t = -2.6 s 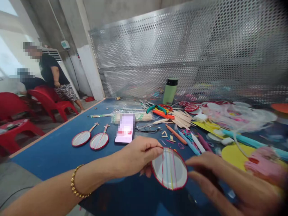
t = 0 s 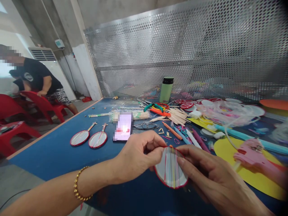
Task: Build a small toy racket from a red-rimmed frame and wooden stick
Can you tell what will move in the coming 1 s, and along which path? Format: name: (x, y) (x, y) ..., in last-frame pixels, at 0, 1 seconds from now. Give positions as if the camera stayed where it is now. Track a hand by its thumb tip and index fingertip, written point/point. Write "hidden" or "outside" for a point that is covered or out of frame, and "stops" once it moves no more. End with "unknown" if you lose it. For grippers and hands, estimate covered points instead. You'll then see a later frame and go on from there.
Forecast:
red-rimmed toy racket with wooden handle: (171, 167) (170, 156)
left hand: (167, 151)/(166, 151) (163, 141)/(163, 146)
right hand: (174, 157)/(170, 161) (174, 146)/(171, 150)

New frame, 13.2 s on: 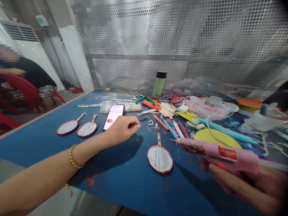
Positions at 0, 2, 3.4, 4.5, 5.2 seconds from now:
left hand: (138, 126)/(138, 130) (159, 176)/(154, 148) (156, 174)/(151, 154) (155, 173)/(152, 155) (155, 173)/(152, 156)

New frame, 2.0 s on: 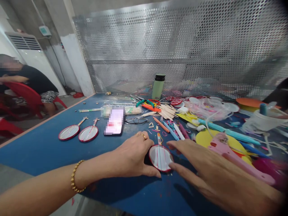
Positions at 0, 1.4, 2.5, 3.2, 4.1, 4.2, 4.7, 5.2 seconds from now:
red-rimmed toy racket with wooden handle: (161, 158) (160, 165) (160, 165) (162, 165) (165, 170) stops
left hand: (161, 180)/(155, 151) (157, 177)/(152, 157) (156, 177)/(152, 158) (156, 177)/(153, 159) (171, 197)/(158, 162) (171, 197)/(157, 162) (172, 199)/(160, 158) (167, 198)/(158, 162)
right hand: (179, 168)/(172, 156) (165, 143)/(164, 148) (170, 134)/(171, 135) (168, 147)/(171, 151) (168, 148)/(169, 149) (166, 147)/(168, 148) (175, 151)/(173, 154) (168, 155)/(172, 163)

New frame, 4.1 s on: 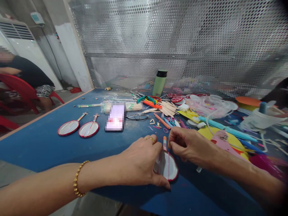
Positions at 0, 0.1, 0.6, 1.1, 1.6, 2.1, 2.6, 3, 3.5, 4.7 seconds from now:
red-rimmed toy racket with wooden handle: (167, 166) (167, 167) (167, 166) (167, 166) (166, 157) (163, 141) (171, 139) (165, 140) (166, 141) (168, 163)
left hand: (173, 191)/(160, 158) (174, 191)/(160, 158) (175, 193)/(163, 154) (170, 192)/(161, 158) (169, 175)/(164, 149) (168, 159)/(160, 125) (167, 143)/(166, 121) (162, 142)/(166, 130) (165, 141)/(167, 132) (172, 165)/(168, 159)
right hand: (170, 145)/(171, 145) (168, 143)/(170, 144) (178, 148)/(176, 150) (171, 151)/(174, 159) (171, 164)/(171, 174) (172, 169)/(169, 178) (177, 164)/(175, 170) (174, 164)/(171, 170) (171, 164)/(175, 178) (180, 165)/(177, 177)

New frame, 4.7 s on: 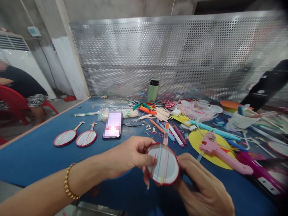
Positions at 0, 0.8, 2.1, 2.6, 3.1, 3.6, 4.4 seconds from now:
red-rimmed toy racket with wooden handle: (163, 164) (148, 141) (145, 136) (150, 142) (150, 144) (155, 146) (150, 145)
left hand: (166, 165)/(162, 161) (146, 140)/(148, 138) (142, 137)/(145, 136) (145, 144)/(152, 141) (145, 146)/(153, 144) (151, 145)/(154, 142) (154, 145)/(152, 143)
right hand: (174, 166)/(171, 177) (169, 164)/(167, 156) (165, 135)/(161, 137) (158, 139)/(156, 142) (158, 140)/(160, 146) (163, 136)/(166, 142) (179, 195)/(173, 202)

